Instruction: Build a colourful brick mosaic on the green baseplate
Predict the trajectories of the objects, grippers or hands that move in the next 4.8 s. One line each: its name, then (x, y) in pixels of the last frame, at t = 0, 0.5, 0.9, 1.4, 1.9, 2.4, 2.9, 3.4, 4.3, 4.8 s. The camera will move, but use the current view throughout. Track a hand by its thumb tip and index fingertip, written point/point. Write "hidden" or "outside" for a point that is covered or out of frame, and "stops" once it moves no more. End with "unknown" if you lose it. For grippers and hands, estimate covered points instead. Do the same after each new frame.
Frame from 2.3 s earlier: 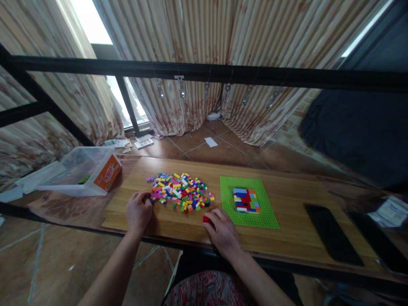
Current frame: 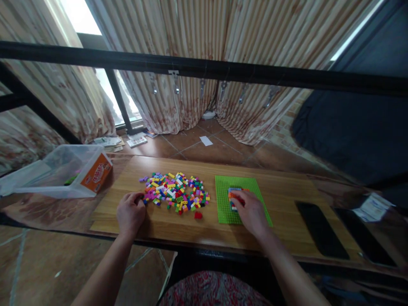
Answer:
right hand: (232, 198)/(229, 195) (235, 199)/(232, 199) (236, 197)/(233, 200) (236, 199)/(242, 201) (260, 191)/(259, 198) (223, 219)/(219, 219) (199, 213)/(194, 213) (181, 211)/(179, 203) (184, 210)/(180, 209) (183, 209)/(182, 208)

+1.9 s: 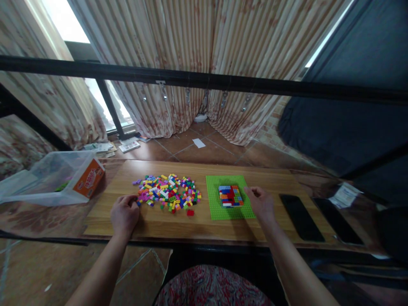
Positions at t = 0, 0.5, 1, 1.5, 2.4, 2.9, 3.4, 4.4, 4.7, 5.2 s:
right hand: (244, 187)/(245, 193) (212, 214)/(209, 215) (190, 210)/(185, 211) (173, 210)/(171, 202) (177, 209)/(172, 208) (175, 208)/(174, 207) (179, 206)/(177, 207) (172, 179)/(170, 176) (164, 177)/(165, 178) (168, 184)/(169, 187)

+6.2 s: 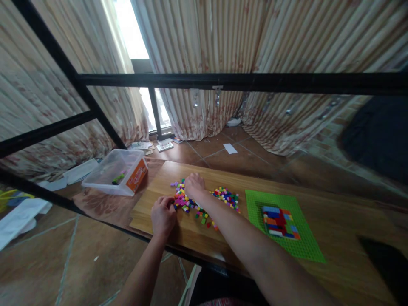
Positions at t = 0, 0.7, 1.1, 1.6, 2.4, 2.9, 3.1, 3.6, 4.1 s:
small yellow brick: hidden (268, 211) (269, 215) (272, 218) stops
right hand: (187, 186)/(185, 186) (267, 212)/(260, 212) (270, 215)/(266, 216) (274, 214)/(271, 216) (274, 213)/(274, 214) (250, 252)/(246, 255) (242, 258)/(238, 261) (229, 231)/(224, 229) (231, 233)/(227, 229)

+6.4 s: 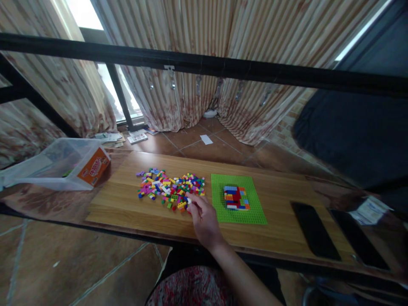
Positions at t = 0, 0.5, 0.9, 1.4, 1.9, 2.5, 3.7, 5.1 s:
white brick: (189, 201) (207, 211) (206, 208) hidden hidden hidden (202, 207) (202, 207)
small blue brick: hidden hidden hidden hidden (187, 209) (187, 204) (248, 208) (245, 207)
right hand: (193, 205)/(186, 195) (205, 217)/(204, 205) (206, 213)/(203, 202) (194, 203)/(188, 201) (192, 199)/(190, 201) (188, 206)/(186, 207) (251, 207)/(249, 204) (265, 204)/(258, 202)

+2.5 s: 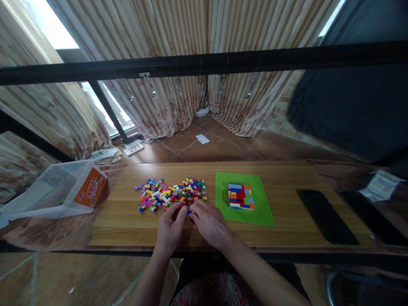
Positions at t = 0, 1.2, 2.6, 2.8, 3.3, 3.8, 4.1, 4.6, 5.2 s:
small blue brick: (189, 212) (253, 205) (250, 204) (250, 204) (250, 204) (250, 204) (250, 204) (250, 204) hidden
left hand: (185, 209)/(186, 206) (193, 203)/(196, 204) (229, 190)/(232, 194) (229, 189)/(232, 194) (233, 187)/(233, 191) (232, 187)/(231, 189) (232, 188)/(232, 189) (235, 188)/(232, 188) (237, 188)/(231, 189)
right hand: (191, 214)/(189, 215) (255, 204)/(253, 201) (270, 198)/(263, 197) (267, 199)/(261, 199) (265, 200)/(259, 200) (263, 200)/(258, 200) stops

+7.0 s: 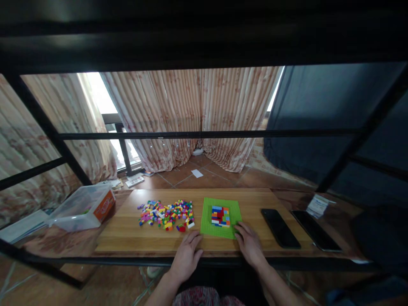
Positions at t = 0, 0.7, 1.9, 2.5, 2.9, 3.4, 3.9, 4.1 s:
white brick: (191, 225) (191, 225) (191, 225) (191, 225) (181, 234) (183, 239) (185, 241) (193, 240)
left hand: (199, 252)/(205, 239) (183, 236)/(186, 229) (154, 202)/(157, 200) (152, 201)/(156, 201) (140, 218)/(141, 217) (144, 221)/(145, 220) stops
right hand: (238, 234)/(233, 228) (202, 221)/(200, 216) (177, 199)/(177, 198) (175, 202)/(173, 202) (178, 230)/(177, 230) (180, 233)/(179, 235) (186, 236)/(183, 238) (193, 234)/(190, 236)

